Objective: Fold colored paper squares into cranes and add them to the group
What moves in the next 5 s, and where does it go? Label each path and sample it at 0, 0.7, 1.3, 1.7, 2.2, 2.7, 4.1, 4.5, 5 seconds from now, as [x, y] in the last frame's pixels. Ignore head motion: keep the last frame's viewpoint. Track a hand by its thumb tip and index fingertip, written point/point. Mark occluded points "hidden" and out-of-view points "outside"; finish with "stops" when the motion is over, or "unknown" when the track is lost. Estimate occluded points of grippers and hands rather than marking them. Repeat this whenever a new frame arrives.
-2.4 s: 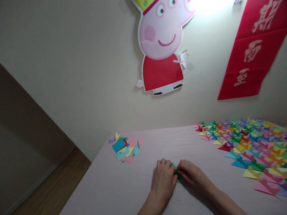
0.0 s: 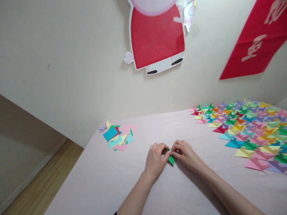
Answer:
left hand: [169, 151]/[169, 153] [168, 148]/[169, 154] [172, 160]/[171, 155] [170, 159]/[171, 155] [168, 159]/[168, 153] [169, 160]/[170, 154] [175, 177]/[173, 162] stops

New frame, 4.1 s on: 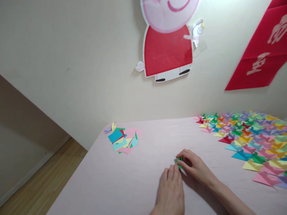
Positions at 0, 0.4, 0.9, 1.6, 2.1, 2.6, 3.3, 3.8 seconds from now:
left hand: [180, 186]/[178, 170] [178, 185]/[178, 168] [180, 184]/[178, 168] [181, 186]/[179, 169] [182, 188]/[179, 171] [180, 188]/[179, 172] [189, 187]/[179, 167] [189, 186]/[179, 167]

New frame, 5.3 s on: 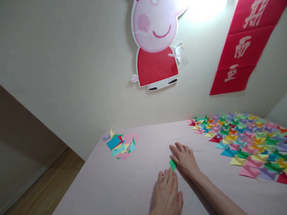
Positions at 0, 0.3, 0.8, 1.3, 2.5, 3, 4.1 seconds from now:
left hand: [184, 192]/[175, 173] [188, 195]/[174, 169] [187, 188]/[173, 167] [187, 191]/[174, 169] [169, 164]/[170, 164] [170, 166]/[170, 162] [169, 162]/[170, 164]
right hand: [174, 154]/[171, 147] [173, 154]/[171, 146] [175, 151]/[171, 144] [175, 153]/[171, 145] [174, 163]/[172, 166] [175, 162]/[172, 162] [174, 160]/[176, 164]

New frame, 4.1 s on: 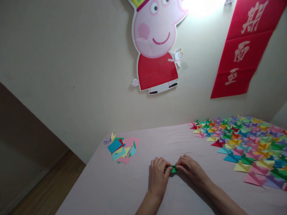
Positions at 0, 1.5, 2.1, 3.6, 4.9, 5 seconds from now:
green origami paper crane: [173, 169] [172, 165] [168, 159] [169, 163] stops
left hand: [170, 167]/[171, 169] [167, 164]/[168, 168] [165, 161]/[167, 164] [168, 160]/[168, 165] [166, 161]/[166, 162] [166, 161]/[167, 162]
right hand: [176, 165]/[177, 170] [177, 160]/[176, 160] [170, 159]/[171, 161] [170, 159]/[172, 163] [169, 163]/[172, 168] [169, 162]/[171, 167]

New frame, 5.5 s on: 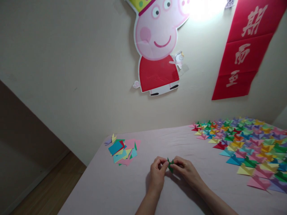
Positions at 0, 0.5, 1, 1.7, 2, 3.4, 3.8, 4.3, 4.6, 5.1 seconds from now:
green origami paper crane: [170, 165] [171, 165] [172, 164] [171, 163] [172, 163] [173, 169] [175, 170] [177, 171] [176, 165] [173, 161]
left hand: [168, 162]/[167, 165] [169, 161]/[168, 165] [170, 164]/[170, 169] [169, 164]/[168, 167] [171, 165]/[170, 166] [174, 171]/[170, 174] [175, 167]/[174, 174] [177, 168]/[177, 175] [174, 165]/[175, 172] [172, 164]/[172, 168]
right hand: [170, 165]/[174, 170] [170, 163]/[175, 169] [171, 162]/[177, 168] [173, 162]/[173, 164] [173, 160]/[175, 165] [174, 161]/[178, 168] [171, 164]/[174, 167] [175, 162]/[178, 167] [176, 158]/[175, 159] [174, 160]/[176, 166]

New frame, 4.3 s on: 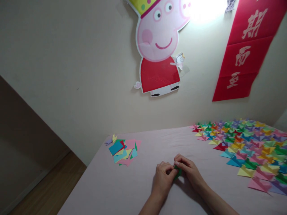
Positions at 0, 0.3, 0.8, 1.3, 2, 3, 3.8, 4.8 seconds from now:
green origami paper crane: [178, 171] [176, 166] [173, 162] [172, 163] [173, 163] [173, 163] [175, 165] [177, 163]
left hand: [177, 168]/[177, 176] [174, 165]/[176, 173] [172, 165]/[172, 169] [169, 164]/[169, 163] [169, 165]/[170, 167] [170, 162]/[170, 167] [172, 164]/[171, 167] [171, 164]/[171, 166]
right hand: [175, 163]/[178, 168] [177, 158]/[175, 159] [174, 160]/[176, 166] [172, 163]/[173, 166] [173, 164]/[172, 165] [174, 163]/[171, 165] [174, 164]/[171, 166] [173, 162]/[174, 166]

